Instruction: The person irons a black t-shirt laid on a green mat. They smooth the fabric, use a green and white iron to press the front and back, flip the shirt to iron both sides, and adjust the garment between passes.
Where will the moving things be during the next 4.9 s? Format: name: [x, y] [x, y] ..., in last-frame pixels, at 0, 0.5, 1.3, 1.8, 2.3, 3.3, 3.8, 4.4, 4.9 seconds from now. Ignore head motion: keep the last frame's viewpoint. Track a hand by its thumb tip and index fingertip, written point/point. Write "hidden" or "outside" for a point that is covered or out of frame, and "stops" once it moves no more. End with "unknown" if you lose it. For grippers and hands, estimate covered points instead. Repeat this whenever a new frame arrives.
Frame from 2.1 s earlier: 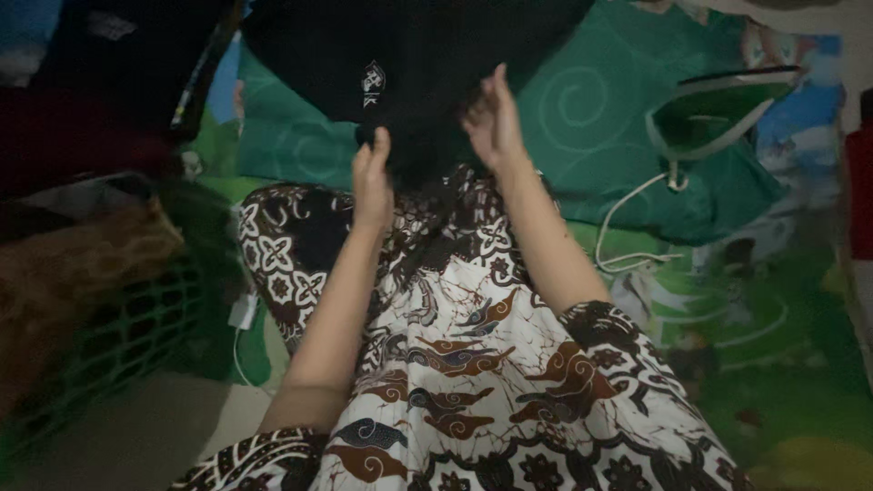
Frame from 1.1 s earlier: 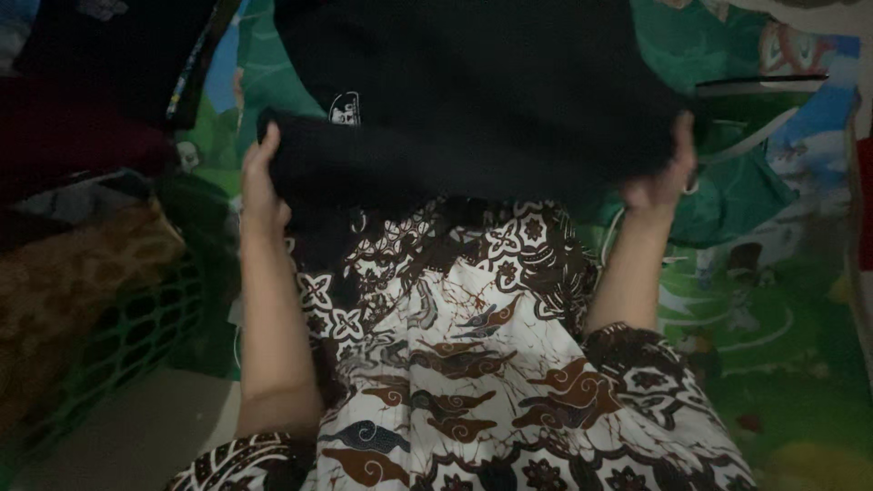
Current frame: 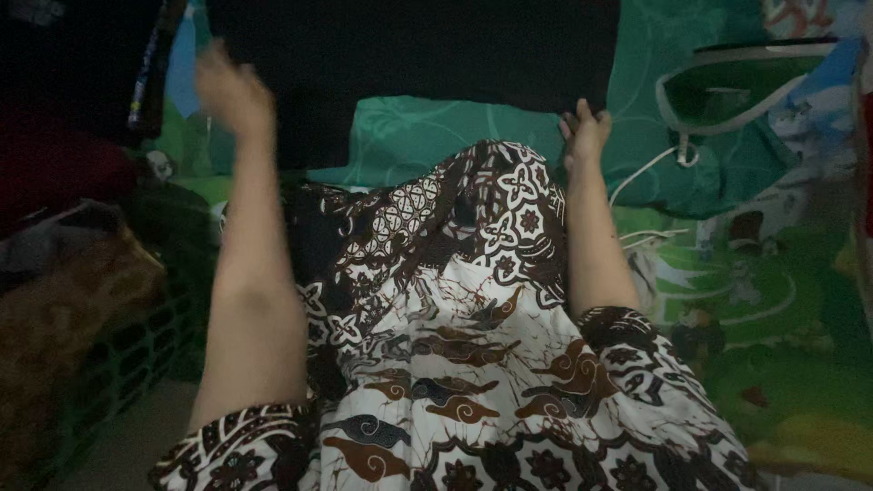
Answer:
black t-shirt with white chest logo: [416, 34] [409, 54] [410, 60] [396, 52] stops
green and white iron: [730, 86] [730, 86] [730, 86] [730, 86] [730, 86] [730, 86] [730, 86] [535, 99] [570, 105]
left hand: [249, 59]/[227, 43] [351, 113]/[356, 95] [360, 126]/[367, 116] [403, 131]/[406, 107] [435, 97]/[425, 48] [443, 157]/[444, 110] [434, 165]/[439, 132] [411, 161]/[421, 151] [345, 139]/[336, 117]
right hand: [583, 101]/[598, 104] [596, 112]/[621, 98] [614, 103]/[621, 111] [593, 90]/[614, 104] [516, 36]/[533, 14] [567, 125]/[596, 97] [707, 121]/[754, 121] [468, 79]/[492, 53] [550, 93]/[578, 70]

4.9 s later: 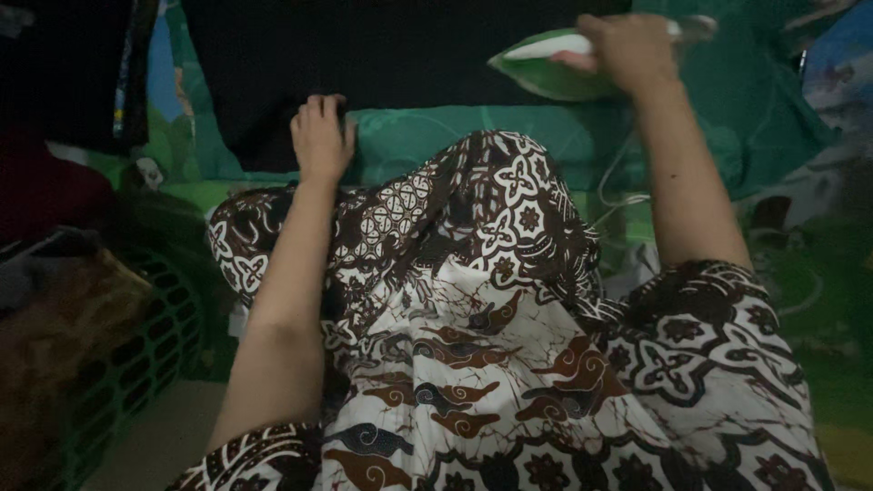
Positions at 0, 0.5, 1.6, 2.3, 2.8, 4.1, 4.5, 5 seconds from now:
green and white iron: [573, 61] [533, 78] outside outside outside outside outside outside
left hand: [349, 121]/[340, 99] [323, 107]/[323, 108] [158, 43]/[138, 35] outside [150, 14]/outside [148, 15]/outside [149, 11]/outside [150, 4]/outside
right hand: [558, 60]/[587, 35] [519, 71]/[554, 55] outside outside outside outside outside outside

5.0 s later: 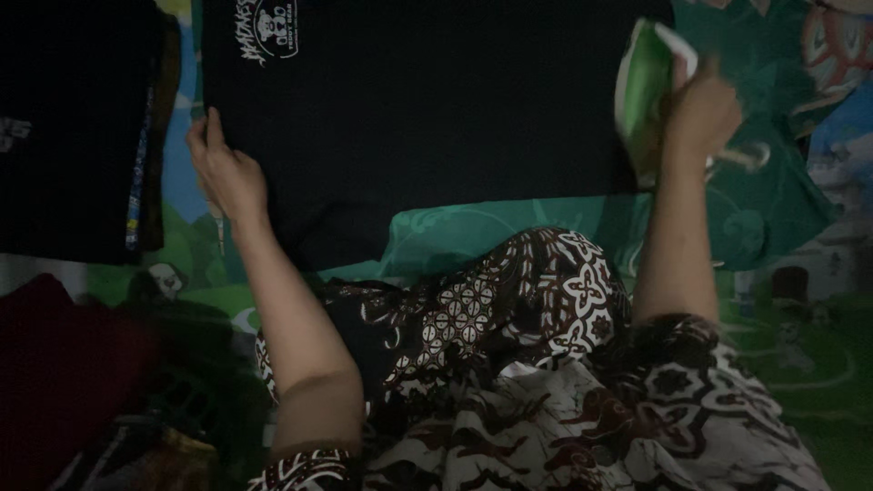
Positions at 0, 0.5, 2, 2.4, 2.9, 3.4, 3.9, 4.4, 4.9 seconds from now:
black t-shirt with white chest logo: [426, 89] [426, 89] [426, 89] [426, 89] [426, 89] [426, 89] [426, 89] [433, 131] [436, 133]
green and white iron: [655, 98] [576, 110] [625, 69] [534, 147] [659, 165] [614, 129] [633, 170] [695, 173] [694, 156]
left hand: [226, 154]/[207, 109] [221, 159]/[209, 109] [221, 154]/[224, 126] [228, 160]/[230, 131] [260, 202]/[242, 185] [278, 225]/[260, 205] [282, 228]/[257, 218] [301, 241]/[265, 232] [304, 249]/[266, 236]
right hand: [683, 56]/[702, 68] [586, 79]/[598, 68] [647, 22]/[664, 31] [539, 121]/[561, 107] [678, 130]/[693, 131] [634, 92]/[651, 75] [651, 141]/[669, 128] [721, 155]/[747, 142] [690, 175]/[721, 168]

